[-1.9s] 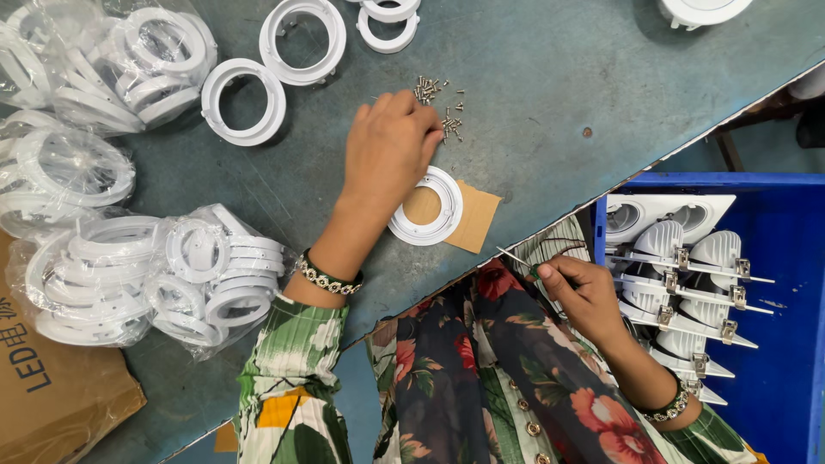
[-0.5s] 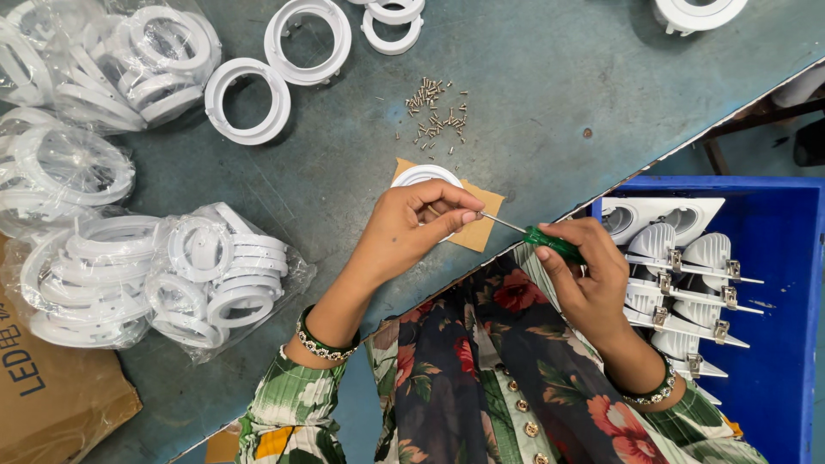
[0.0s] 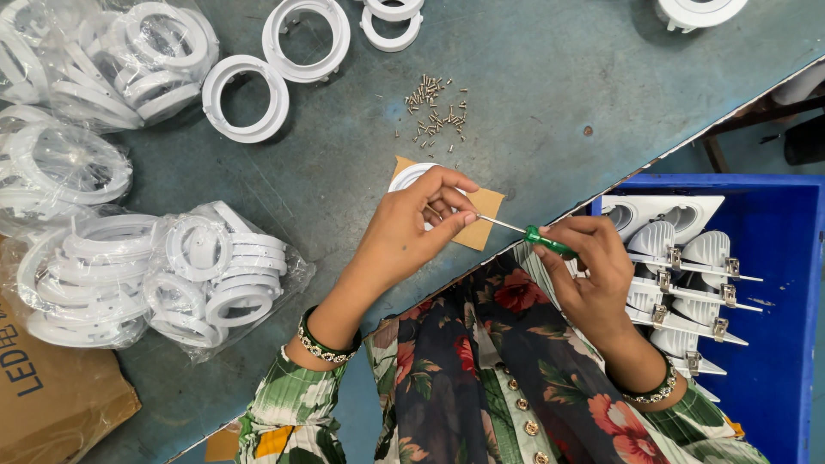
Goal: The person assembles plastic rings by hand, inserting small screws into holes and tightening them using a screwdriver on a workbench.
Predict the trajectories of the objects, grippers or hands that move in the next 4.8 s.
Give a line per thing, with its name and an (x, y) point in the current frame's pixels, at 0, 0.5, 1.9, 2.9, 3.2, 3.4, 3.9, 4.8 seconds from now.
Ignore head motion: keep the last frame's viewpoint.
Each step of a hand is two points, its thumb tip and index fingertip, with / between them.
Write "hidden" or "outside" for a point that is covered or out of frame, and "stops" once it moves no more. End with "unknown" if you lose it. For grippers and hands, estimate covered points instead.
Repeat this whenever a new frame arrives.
green-handled screwdriver: (530, 233) (537, 234) (517, 243) (530, 249) (530, 249) (529, 248) (538, 248) (536, 251)
white two-piece ring assembly: (425, 198) (429, 203) (440, 204) (441, 207) (441, 206) (442, 206) (444, 206) (449, 210)
small metal screw: (478, 215) (489, 222) (474, 223) (498, 238) (499, 238) (499, 235) (504, 237) (503, 240)
left hand: (471, 216)/(469, 190) (455, 230)/(448, 191) (455, 239)/(454, 214) (433, 234)/(438, 209) (434, 234)/(440, 212) (435, 237)/(441, 213) (438, 239)/(444, 215) (442, 242)/(452, 220)
right hand: (538, 246)/(547, 229) (547, 244)/(555, 230) (528, 254)/(535, 238) (533, 255)/(544, 244) (530, 255)/(541, 244) (528, 255)/(541, 244) (547, 248)/(550, 245) (539, 257)/(549, 254)

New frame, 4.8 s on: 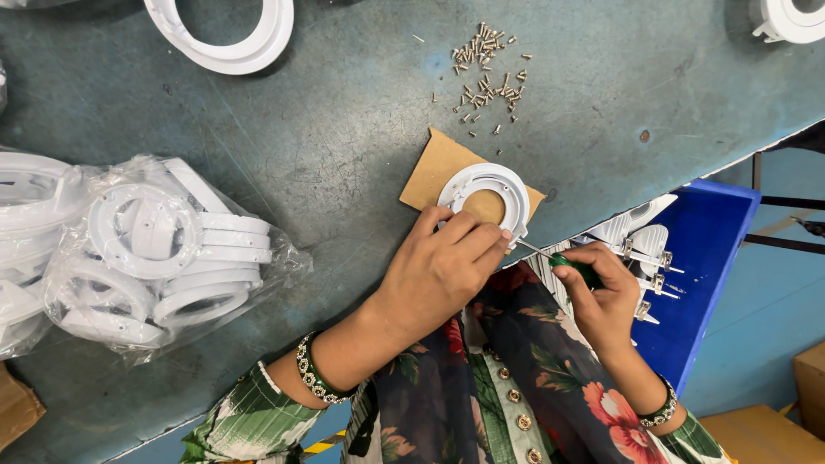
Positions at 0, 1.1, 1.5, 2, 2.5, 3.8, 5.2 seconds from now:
green-handled screwdriver: (553, 258) (549, 265) (546, 266) (548, 263) (546, 260) (543, 266) (538, 266)
right hand: (558, 267)/(564, 262) (550, 274)/(561, 265) (548, 279)/(562, 268) (547, 273)/(562, 264) (550, 270)/(556, 261) (538, 276)/(555, 267) (549, 264)/(535, 280)

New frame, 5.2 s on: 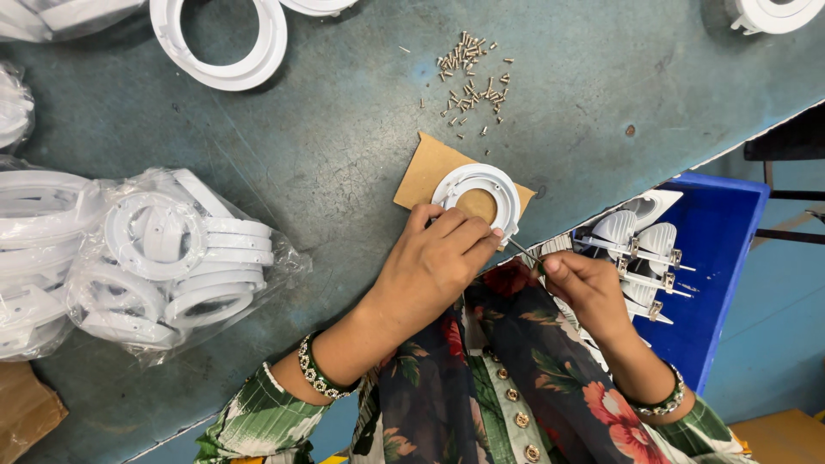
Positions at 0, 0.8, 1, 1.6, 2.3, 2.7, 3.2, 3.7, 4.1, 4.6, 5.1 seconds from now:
green-handled screwdriver: (539, 263) (537, 264) (534, 262) (518, 259) (529, 262) stops
white two-piece ring assembly: (476, 206) (450, 188) (455, 195) (471, 197) (468, 206) stops
small metal screw: (508, 237) (505, 238) (499, 235) (490, 228) (494, 238) (497, 242) stops
left hand: (481, 256)/(497, 235) (491, 250)/(476, 198) (464, 242)/(472, 219) (474, 247)/(487, 220) (482, 252)/(491, 229) (483, 251)/(490, 231) (482, 252)/(488, 231) (480, 250)/(487, 229) (482, 251)/(488, 232) (481, 253)/(486, 234) (475, 250)/(487, 233)
right hand: (549, 260)/(536, 278) (545, 277)/(536, 260) (539, 275)/(535, 260) (522, 272)/(524, 265) (529, 268)/(540, 258) (544, 259)/(519, 277) (533, 272)/(520, 270) (541, 255)/(522, 286) (526, 271)/(538, 255) (544, 256)/(525, 283) (523, 274)/(529, 256)

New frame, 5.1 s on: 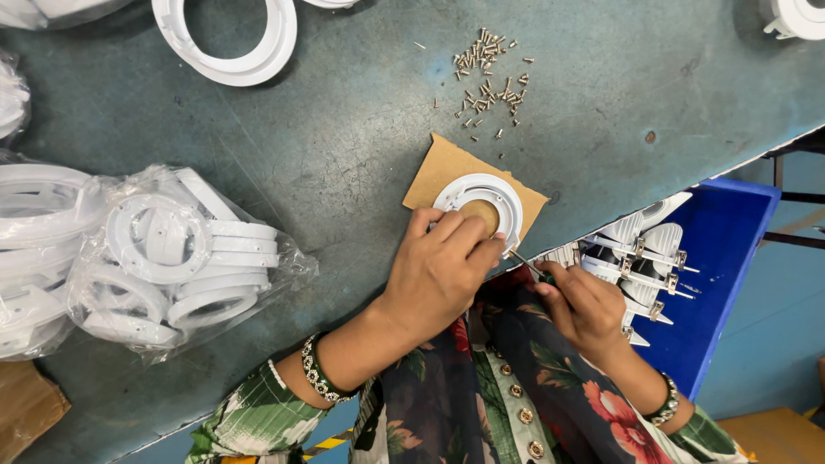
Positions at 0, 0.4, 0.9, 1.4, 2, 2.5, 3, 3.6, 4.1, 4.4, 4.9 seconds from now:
green-handled screwdriver: (540, 275) (538, 270) (558, 269) (562, 219) (560, 201) (573, 272) (556, 255) (533, 262) stops
white two-piece ring assembly: (478, 217) (475, 214) (499, 228) (497, 222) (491, 207) (505, 203) (498, 199) (476, 216) stops
left hand: (488, 257)/(501, 240) (494, 257)/(499, 237) (506, 270)/(506, 242) (457, 191)/(484, 184) (477, 216)/(486, 164) (460, 182)/(445, 116) (547, 222)/(549, 179) (515, 219)/(517, 197) stops
right hand: (534, 281)/(542, 263) (555, 267)/(534, 283) (568, 278)/(558, 282) (529, 221)/(507, 215) (524, 201)/(508, 208) (530, 261)/(548, 233) (550, 271)/(557, 240) (539, 273)/(545, 260) (536, 272)/(550, 258) stops

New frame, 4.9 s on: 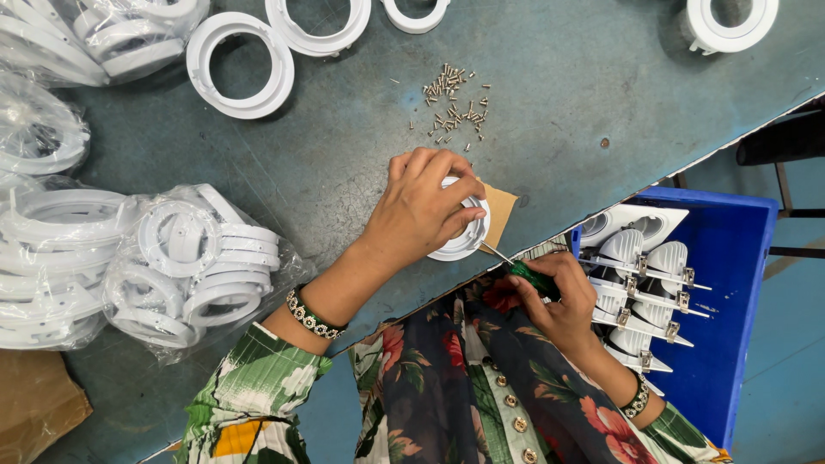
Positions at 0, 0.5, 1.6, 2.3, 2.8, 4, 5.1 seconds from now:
green-handled screwdriver: (513, 266) (512, 266) (510, 277) (511, 286) (505, 277) (536, 190) (730, 12)
white two-piece ring assembly: (450, 220) (450, 221) (450, 227) (449, 238) (447, 231) (450, 188) outside
right hand: (512, 277)/(529, 262) (512, 277)/(531, 263) (523, 279)/(513, 304) (511, 289)/(510, 277) (515, 273)/(502, 294) (522, 186)/(485, 177) (680, 32)/outside

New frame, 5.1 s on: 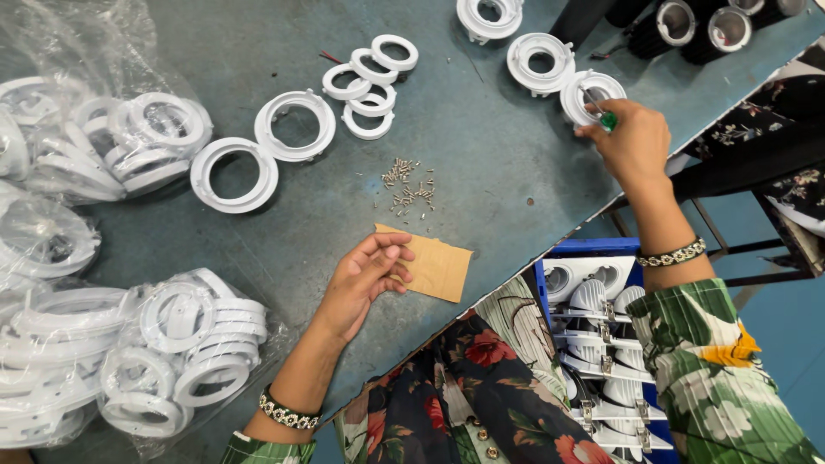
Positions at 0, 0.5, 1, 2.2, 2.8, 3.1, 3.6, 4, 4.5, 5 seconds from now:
green-handled screwdriver: (606, 117) (574, 205) (504, 248) (528, 240) (500, 249) (480, 251) (473, 247) (490, 240) (503, 277) (484, 299)
white two-piece ring assembly: (593, 101) (606, 114) (606, 114) hidden hidden hidden hidden hidden hidden hidden
white plastic outer ring: (295, 125) (295, 125) (301, 143) (436, 291) (429, 283) stops
small brown cardboard piece: (423, 263) (423, 263) (423, 263) (423, 263) (423, 263) (423, 263) (423, 263) (423, 263) (423, 263) (424, 288)
left hand: (394, 251)/(408, 242) (395, 269)/(410, 258) (345, 188)/(328, 166) (418, 329)/(431, 319) (414, 322)/(427, 310) (412, 324)/(424, 311) (410, 322)/(424, 311) (408, 318)/(423, 306) (413, 318)/(416, 296) (376, 300)/(380, 283)
right hand: (577, 134)/(595, 107) (550, 197)/(544, 196) (490, 252)/(480, 244) (516, 243)/(507, 241) (484, 252)/(478, 247) (463, 258)/(461, 250) (459, 251)/(454, 246) (474, 243)/(471, 238) (474, 306)/(491, 279) (457, 332)/(475, 300)

